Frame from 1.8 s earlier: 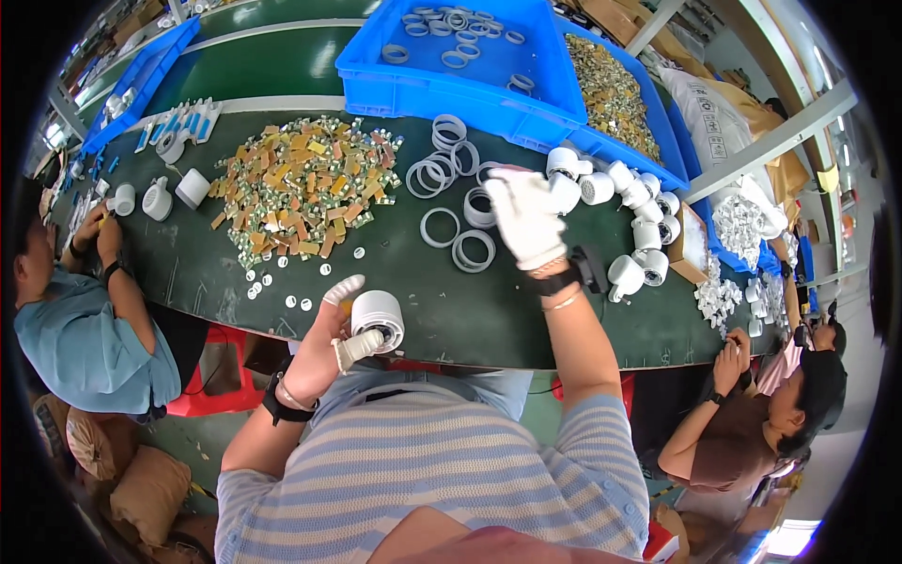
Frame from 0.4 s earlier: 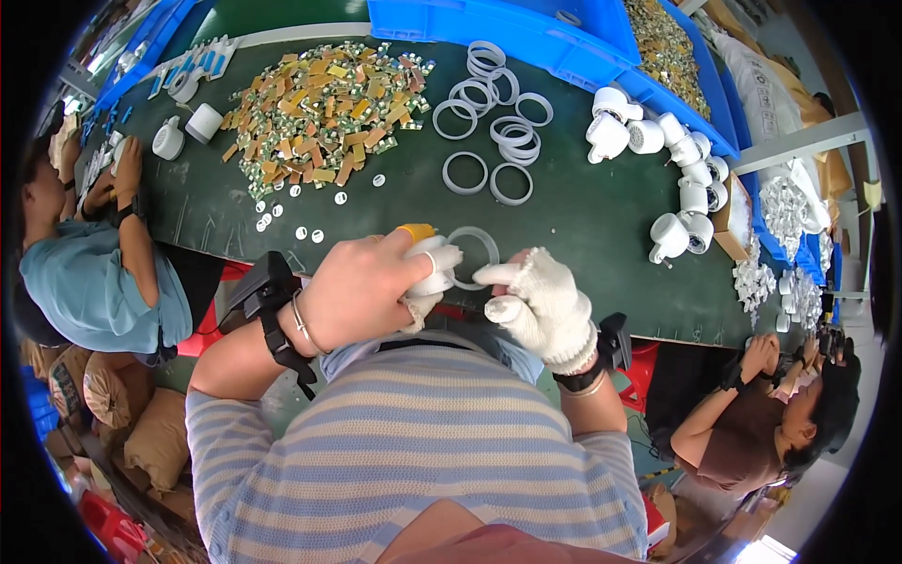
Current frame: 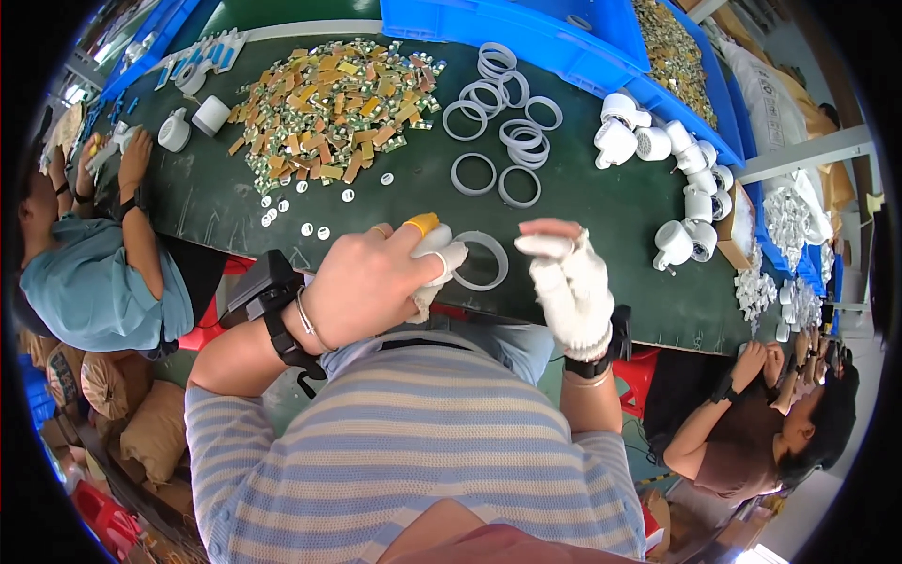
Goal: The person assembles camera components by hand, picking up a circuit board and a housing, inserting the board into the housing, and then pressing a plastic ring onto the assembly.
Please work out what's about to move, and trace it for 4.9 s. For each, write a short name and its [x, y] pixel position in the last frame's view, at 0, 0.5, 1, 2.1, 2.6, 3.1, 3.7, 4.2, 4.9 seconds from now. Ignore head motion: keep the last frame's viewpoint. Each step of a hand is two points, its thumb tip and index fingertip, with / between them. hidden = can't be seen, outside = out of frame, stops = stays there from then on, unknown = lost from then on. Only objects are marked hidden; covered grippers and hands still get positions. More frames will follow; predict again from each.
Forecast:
white camera housing: [434, 255] [463, 232] [463, 245] [552, 254] [548, 236] [518, 272] [515, 279] [512, 277] [501, 272]
gray plastic ring: [478, 261] [480, 273] [474, 272] [560, 250] [553, 232] hidden hidden hidden hidden
small circuit board: hidden hidden hidden hidden [411, 171] [478, 274] [478, 288] stops
left hand: [418, 294]/[458, 260] [443, 272]/[451, 194] [458, 311]/[445, 205] [389, 149]/[395, 139] [409, 188]/[410, 168] [458, 283]/[475, 261] [466, 302]/[468, 278] [465, 297]/[466, 274] [457, 295]/[461, 279]
right hand: [534, 267]/[523, 250] [511, 290]/[505, 268] [505, 286]/[497, 269] [549, 214]/[562, 216] [517, 268]/[524, 252] [500, 284]/[501, 276] [494, 300]/[497, 295] [494, 296]/[498, 289] [483, 299]/[491, 287]

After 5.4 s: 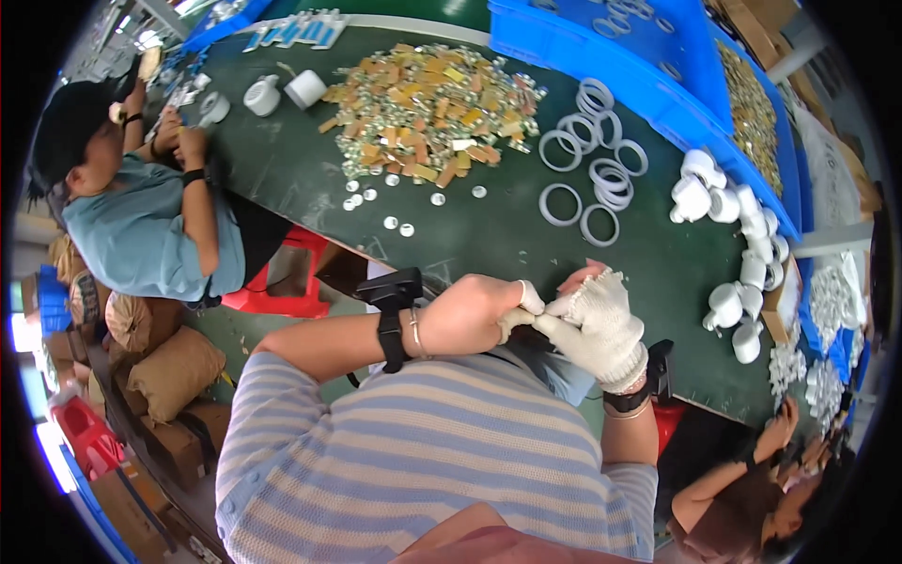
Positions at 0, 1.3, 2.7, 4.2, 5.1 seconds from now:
white camera housing: [567, 300] [266, 124] stops
white camera housing: [724, 305] [504, 224] [542, 252] [556, 309] [626, 275]
gray plastic ring: [599, 226] [599, 226] [556, 314] [555, 303] [623, 266]
left hand: [526, 321]/[534, 310] [485, 214]/[487, 185] [512, 262]/[532, 210] [554, 353]/[575, 290] [522, 239]/[530, 227]
right hand: [541, 320]/[549, 317] [571, 253]/[588, 219] [563, 348]/[576, 328] [541, 288]/[560, 270] [598, 296]/[605, 294]

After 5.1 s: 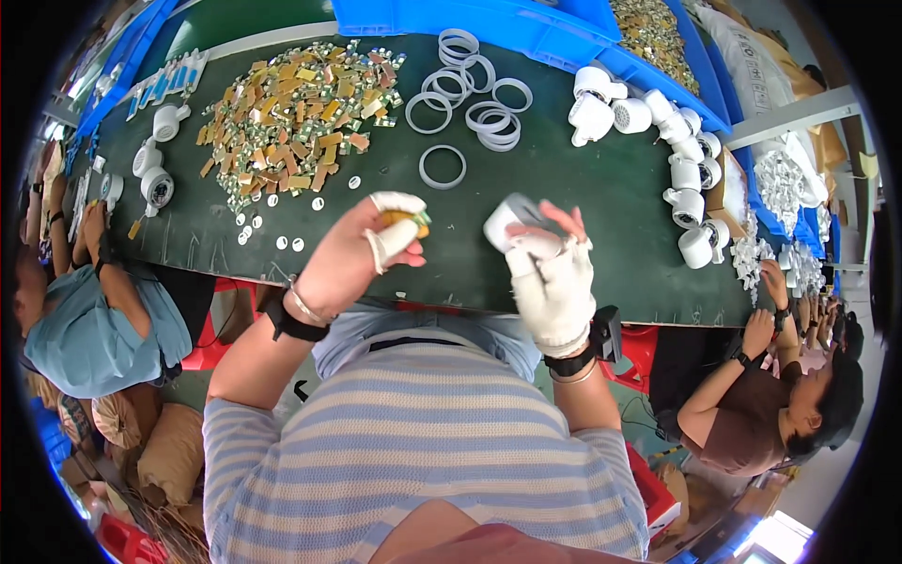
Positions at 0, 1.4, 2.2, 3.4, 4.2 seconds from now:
white camera housing: [516, 227] [479, 273] [474, 267] [150, 144] [150, 144]
white camera housing: [695, 247] [695, 247] [695, 247] [470, 276] [415, 277]
gray plastic ring: [443, 166] [443, 166] [443, 166] [443, 166] [478, 255]
small circuit board: [420, 220] [449, 289] hidden hidden hidden
left hand: [410, 220]/[419, 204] [441, 299]/[446, 282] [436, 299]/[439, 285] [432, 297]/[468, 281] [417, 303]/[436, 254]
right hand: [510, 253]/[517, 249] [465, 298]/[472, 287] [451, 300]/[459, 286] [498, 273]/[486, 234] [533, 245]/[498, 245]

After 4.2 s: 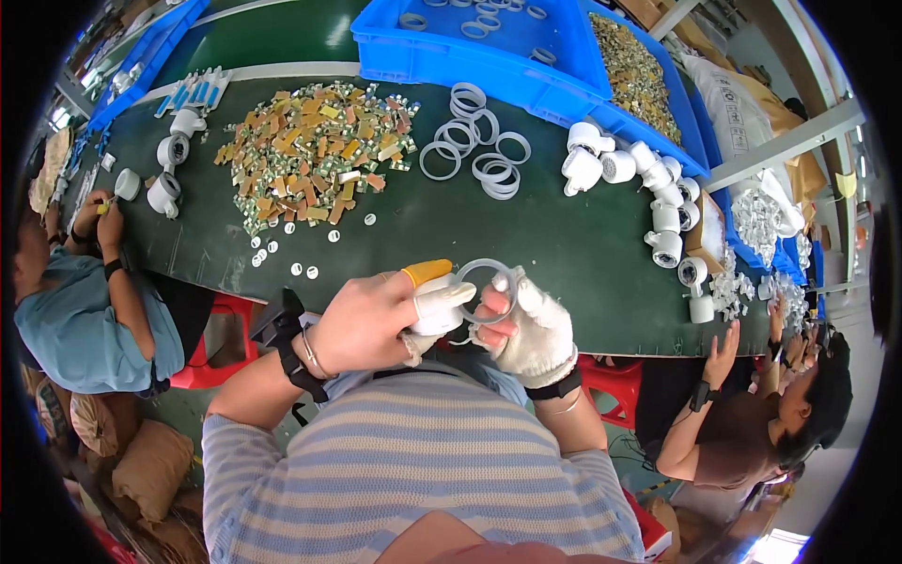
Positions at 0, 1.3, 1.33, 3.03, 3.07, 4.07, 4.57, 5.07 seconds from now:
white camera housing: [435, 305] [442, 285] [442, 285] [525, 275] [525, 274] [498, 308] [484, 308] [477, 317]
gray plastic ring: [485, 290] [450, 316] [450, 317] [530, 265] [530, 265] hidden hidden hidden
left hand: [427, 331]/[449, 287] [445, 353]/[428, 242] [444, 354]/[428, 243] [383, 179]/[394, 167] [384, 178]/[396, 165] [444, 327]/[447, 306] [455, 329]/[453, 309] [452, 330]/[450, 316]
right hand: [535, 281]/[504, 282] [477, 332]/[471, 304] [477, 332]/[471, 303] [495, 298]/[505, 284] [496, 296]/[504, 282] [478, 320]/[483, 318] [480, 321]/[486, 320] [476, 334]/[478, 324]

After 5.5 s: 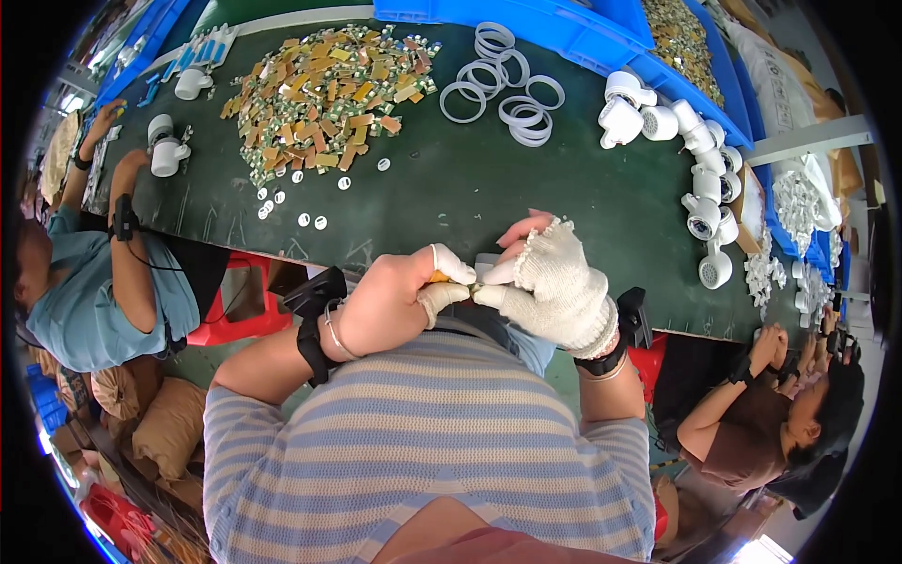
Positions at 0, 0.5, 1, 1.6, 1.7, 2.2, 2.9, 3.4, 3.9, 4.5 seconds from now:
white camera housing: [493, 271] [381, 243] [184, 103] stops
white camera housing: [715, 268] [715, 268] [725, 272] [451, 243] [434, 234] [417, 281] [453, 283] [443, 249] [469, 223] [472, 235]
gray plastic ring: [462, 102] [462, 102] [462, 102] [462, 102] [465, 103] [485, 266] [496, 294] [484, 241] [477, 254] [480, 267]
left hand: [462, 295]/[466, 275] [322, 215]/[318, 188] [319, 191]/[289, 122] [444, 261]/[432, 181] [417, 237]/[421, 181] [413, 313]/[457, 250] [443, 315]/[490, 271] [427, 283]/[464, 239] [459, 286]/[451, 187] [468, 309]/[452, 190]
right hand: [484, 293]/[493, 279] [523, 284]/[528, 263] [718, 261]/[742, 264] [480, 139]/[479, 115] [453, 130]/[455, 108] [518, 282]/[508, 263] [518, 252]/[492, 248] [496, 285]/[495, 254] [513, 270]/[497, 250] [514, 281]/[502, 263]

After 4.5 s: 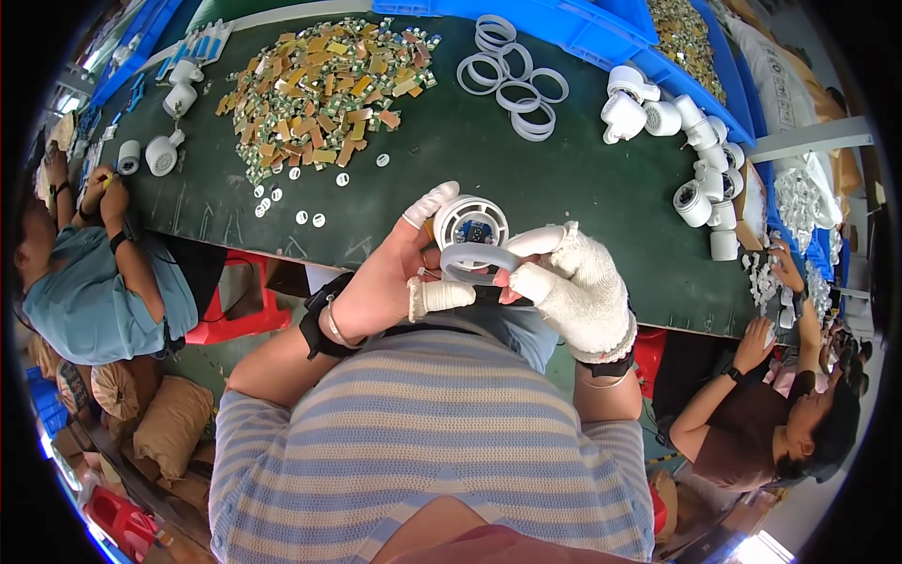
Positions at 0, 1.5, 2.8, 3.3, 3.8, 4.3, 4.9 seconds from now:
white camera housing: [471, 230] [560, 218] [545, 261] [541, 268] [538, 258] [510, 252] [502, 255]
gray plastic ring: [479, 262] [556, 209] hidden hidden hidden hidden hidden
small circuit board: hidden hidden [416, 152] [430, 164] [447, 165] [470, 219] [464, 241]
left hand: [467, 305]/[450, 184] [378, 128]/[378, 118] [405, 160]/[418, 140] [424, 181]/[438, 146] [435, 181]/[447, 153] [455, 229]/[469, 216] [460, 257]/[464, 230]
right hand: [514, 277]/[502, 258] [532, 246]/[543, 228] [537, 250]/[538, 240] [530, 250]/[529, 244] [517, 240]/[516, 242] [491, 242]/[495, 239] [493, 248]/[497, 241]

